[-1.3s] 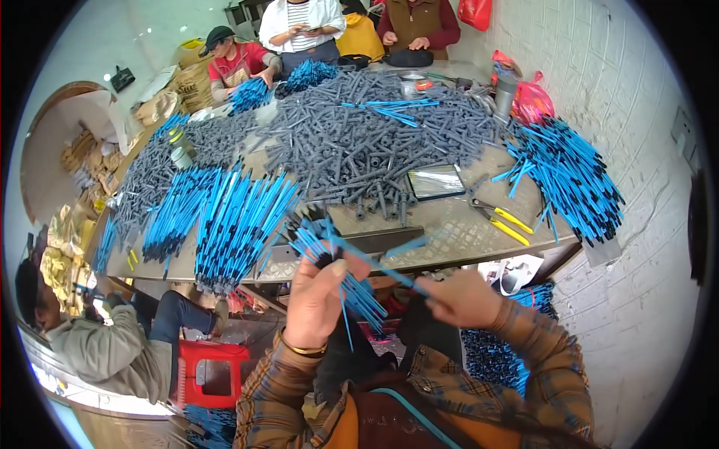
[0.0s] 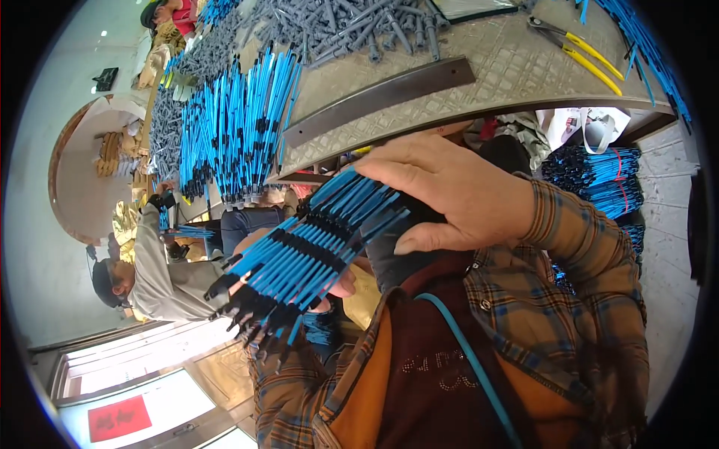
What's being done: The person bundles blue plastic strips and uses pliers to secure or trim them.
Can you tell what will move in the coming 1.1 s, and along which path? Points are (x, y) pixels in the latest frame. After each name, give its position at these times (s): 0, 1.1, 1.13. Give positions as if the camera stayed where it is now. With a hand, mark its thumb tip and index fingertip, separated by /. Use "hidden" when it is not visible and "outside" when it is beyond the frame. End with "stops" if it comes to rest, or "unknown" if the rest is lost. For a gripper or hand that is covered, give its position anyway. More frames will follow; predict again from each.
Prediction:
bundle of blue plastic strips with black ends: (306, 249) (305, 240) (302, 229)
left hand: (247, 240)/(273, 228) (327, 217)/(348, 188) (330, 211)/(351, 180)
right hand: (403, 243)/(368, 166) (359, 177)/(339, 175) (351, 157)/(337, 165)

